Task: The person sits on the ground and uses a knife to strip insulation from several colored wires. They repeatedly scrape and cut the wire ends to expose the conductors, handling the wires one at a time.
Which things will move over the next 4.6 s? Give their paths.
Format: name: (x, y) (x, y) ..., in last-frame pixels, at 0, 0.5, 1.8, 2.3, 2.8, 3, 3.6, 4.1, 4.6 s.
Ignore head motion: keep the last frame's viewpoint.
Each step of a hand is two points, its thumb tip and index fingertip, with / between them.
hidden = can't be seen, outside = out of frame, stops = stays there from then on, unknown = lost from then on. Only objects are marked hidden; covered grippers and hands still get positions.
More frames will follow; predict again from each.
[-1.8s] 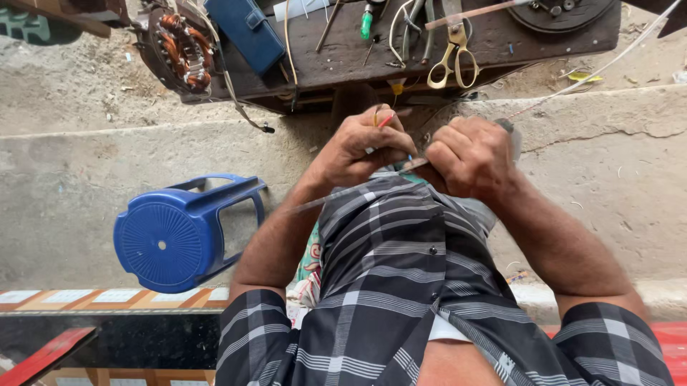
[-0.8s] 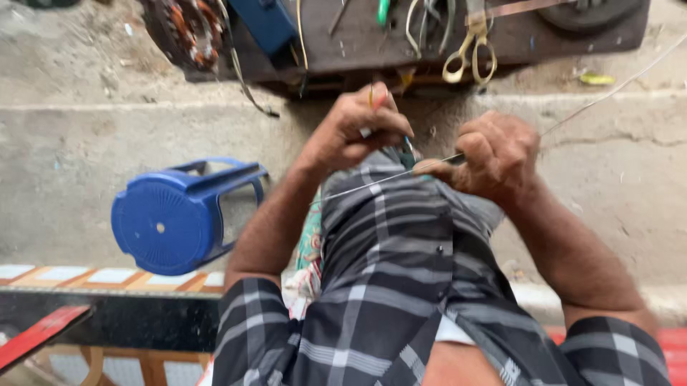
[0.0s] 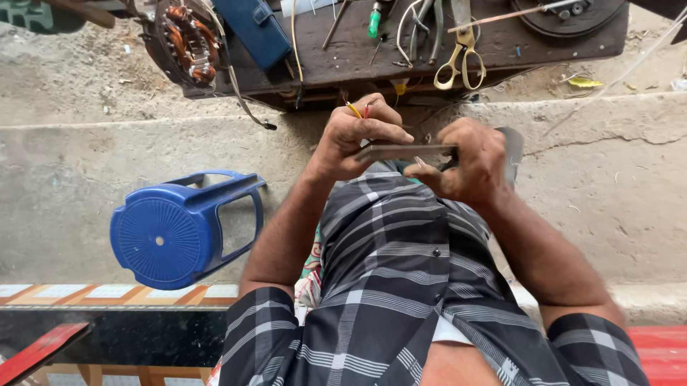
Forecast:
long knife with dark handle: (432, 152) (413, 224) (397, 138) (409, 131) (399, 148) (395, 146) (406, 153) (498, 132) (409, 145)
grey cable with red, yellow and blue wires: (363, 122) (341, 104) (388, 126) (400, 135) (401, 140) (402, 142) (382, 143) (369, 142) (377, 156)
left hand: (404, 160)/(407, 140) (387, 125)/(389, 121) (388, 122)/(393, 136) (402, 138)/(407, 154) (403, 148)/(405, 154) (404, 153)/(409, 156) (405, 162)/(410, 158) (403, 157)/(400, 156) (415, 169)/(410, 163)
right hand: (408, 173)/(449, 146) (421, 206)/(445, 192) (420, 151)/(412, 132) (423, 152)/(417, 129) (420, 161)/(417, 136) (417, 160)/(418, 147) (434, 169)/(428, 143) (490, 144)/(479, 133) (430, 166)/(424, 158)

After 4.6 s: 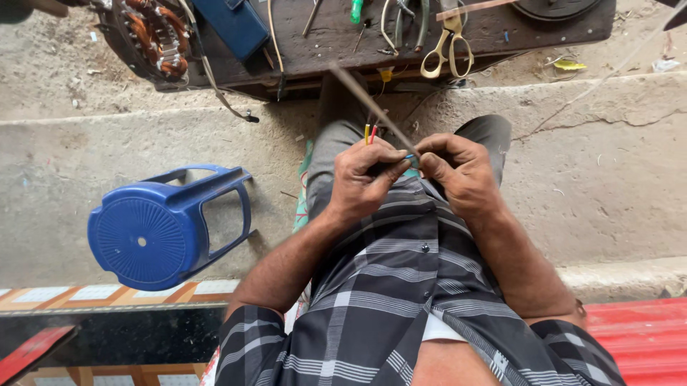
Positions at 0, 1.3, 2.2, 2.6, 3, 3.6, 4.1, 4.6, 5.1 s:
long knife with dark handle: (401, 137) (426, 150) (414, 181) (451, 231) (419, 187) (439, 210) (417, 189) (442, 136) (397, 122)
grey cable with red, yellow and blue wires: (368, 150) (395, 139) (385, 150) (344, 128) (372, 147) (345, 135) (352, 135) (360, 131) (366, 137)
left hand: (408, 164)/(403, 158) (413, 173)/(421, 172) (406, 184)/(412, 173) (379, 157)/(383, 148) (397, 184)/(402, 174) (377, 167)/(378, 158) (381, 170)/(383, 161) (359, 141)/(375, 142) (373, 136)/(389, 114)
right hand: (424, 159)/(418, 150) (418, 172)/(426, 151) (408, 192)/(434, 170) (439, 214)/(465, 201) (411, 186)/(441, 169) (434, 209)/(462, 195) (394, 196)/(424, 186) (454, 144)/(452, 144) (422, 122)/(416, 114)

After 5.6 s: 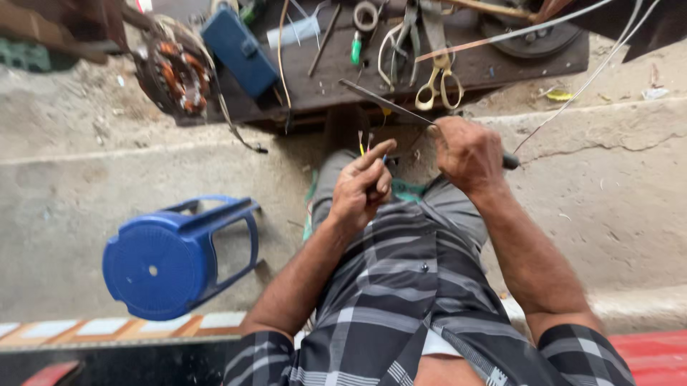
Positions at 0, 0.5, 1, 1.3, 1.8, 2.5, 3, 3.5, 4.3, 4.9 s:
long knife with dark handle: (427, 121) (406, 144) (425, 131) (438, 91) (365, 11) stops
grey cable with red, yellow and blue wires: (369, 165) (367, 156) (368, 157) (367, 154) (363, 139) (439, 111) (355, 128) (375, 137) (386, 129) (392, 152)
left hand: (379, 162)/(392, 142) (379, 157)/(390, 136) (377, 160)/(388, 144) (382, 160)/(392, 136) (382, 153)/(369, 97) (198, 98)/(177, 77) (336, 128)/(337, 117) (354, 107)/(363, 110) (388, 126)/(404, 130) (412, 143)/(422, 159)
right hand: (432, 130)/(435, 129) (426, 150)/(427, 150) (426, 139)/(427, 144) (433, 91)/(439, 98) (389, 100)/(375, 88) (454, 153)/(441, 154) (391, 143)/(395, 153) (412, 170)/(414, 179) (439, 137)/(441, 126) (441, 142)/(430, 135)

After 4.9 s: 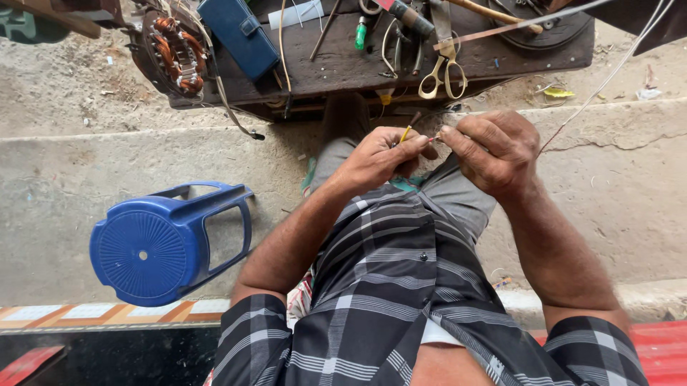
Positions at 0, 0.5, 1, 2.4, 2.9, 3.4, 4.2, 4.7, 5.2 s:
long knife with dark handle: (384, 3) hidden hidden hidden hidden outside (404, 6) (420, 101) (435, 79)
grey cable with red, yellow and blue wires: (401, 148) (399, 177) (401, 178) (384, 184) (381, 190) (355, 161) (363, 167) (357, 159) (369, 149)
left hand: (423, 140)/(432, 156) (417, 182)/(429, 164) (424, 181)/(431, 173) (407, 183)/(411, 171) (400, 189)/(405, 168) (367, 142)/(379, 129) (376, 147)/(393, 138) (371, 135)/(386, 126) (390, 129)/(402, 112)
right hand: (454, 139)/(444, 132) (435, 177)/(440, 172) (440, 174)/(443, 170) (427, 187)/(439, 170) (419, 180)/(421, 176) (384, 36)/(389, 4) (413, 19)/(416, 13) (423, 113)/(424, 99) (454, 111)/(454, 114)

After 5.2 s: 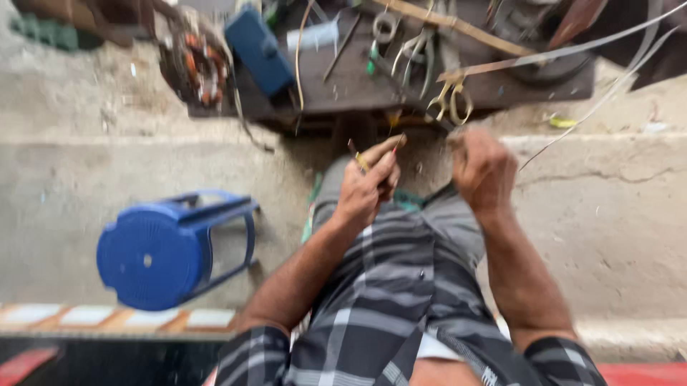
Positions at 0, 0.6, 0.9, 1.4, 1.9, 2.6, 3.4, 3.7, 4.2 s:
long knife with dark handle: (432, 114) (421, 150) (410, 146) (412, 168) (445, 157) (419, 187) (451, 243) (414, 227) (435, 231)
grey cable with red, yellow and blue wires: (370, 174) (378, 179) (374, 176) (386, 203) (405, 195) (390, 205) (378, 201) (390, 204) (380, 197)
left hand: (390, 156)/(402, 141) (397, 162)/(407, 146) (397, 163)/(406, 149) (413, 193)/(413, 190) (430, 198)/(431, 186) (414, 205)/(413, 198) (397, 210)/(400, 205) (408, 220)/(412, 213) (401, 212)/(404, 205)
right hand: (449, 142)/(450, 145) (442, 148)/(440, 155) (436, 158)/(444, 157) (418, 187)/(415, 196) (447, 190)/(439, 193) (415, 211)/(419, 200) (438, 223)/(467, 218) (417, 206)/(440, 211) (419, 223)/(462, 212)

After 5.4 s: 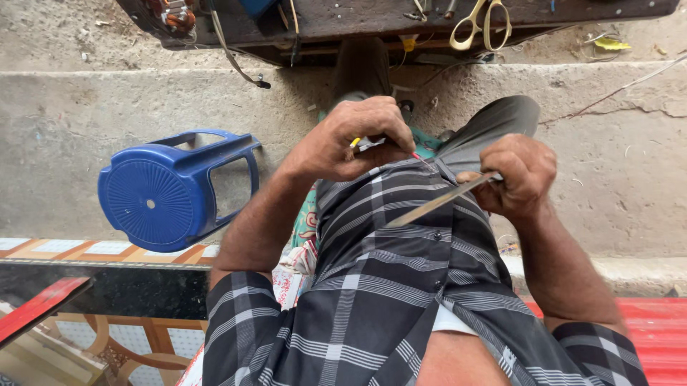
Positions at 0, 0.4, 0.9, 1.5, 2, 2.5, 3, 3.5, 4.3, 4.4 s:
long knife with dark handle: (472, 183) (436, 169) (471, 104) (443, 69) (480, 85) (471, 178) (473, 183) (473, 187) (472, 194) (480, 188)
grey cable with red, yellow and blue wires: (367, 144) (375, 154) (360, 125) (377, 133) (412, 121) (425, 125) (438, 129) (438, 145) (429, 140) (425, 142)
left hand: (404, 156)/(405, 150) (414, 170)/(411, 161) (354, 93)/(375, 94) (390, 117)/(406, 88) (418, 127)/(449, 109) (426, 122)/(456, 121) (456, 135)/(457, 139) (446, 153)/(457, 143) (445, 153)/(454, 143) (434, 150)/(453, 135)
right hand: (449, 175)/(487, 168) (409, 174)/(429, 167) (480, 119)/(482, 128) (460, 90)/(477, 109) (477, 132)/(482, 134) (459, 138)/(459, 128) (476, 147)/(474, 130) (468, 152)/(474, 147) (467, 146)/(472, 142) (461, 144)/(473, 142)

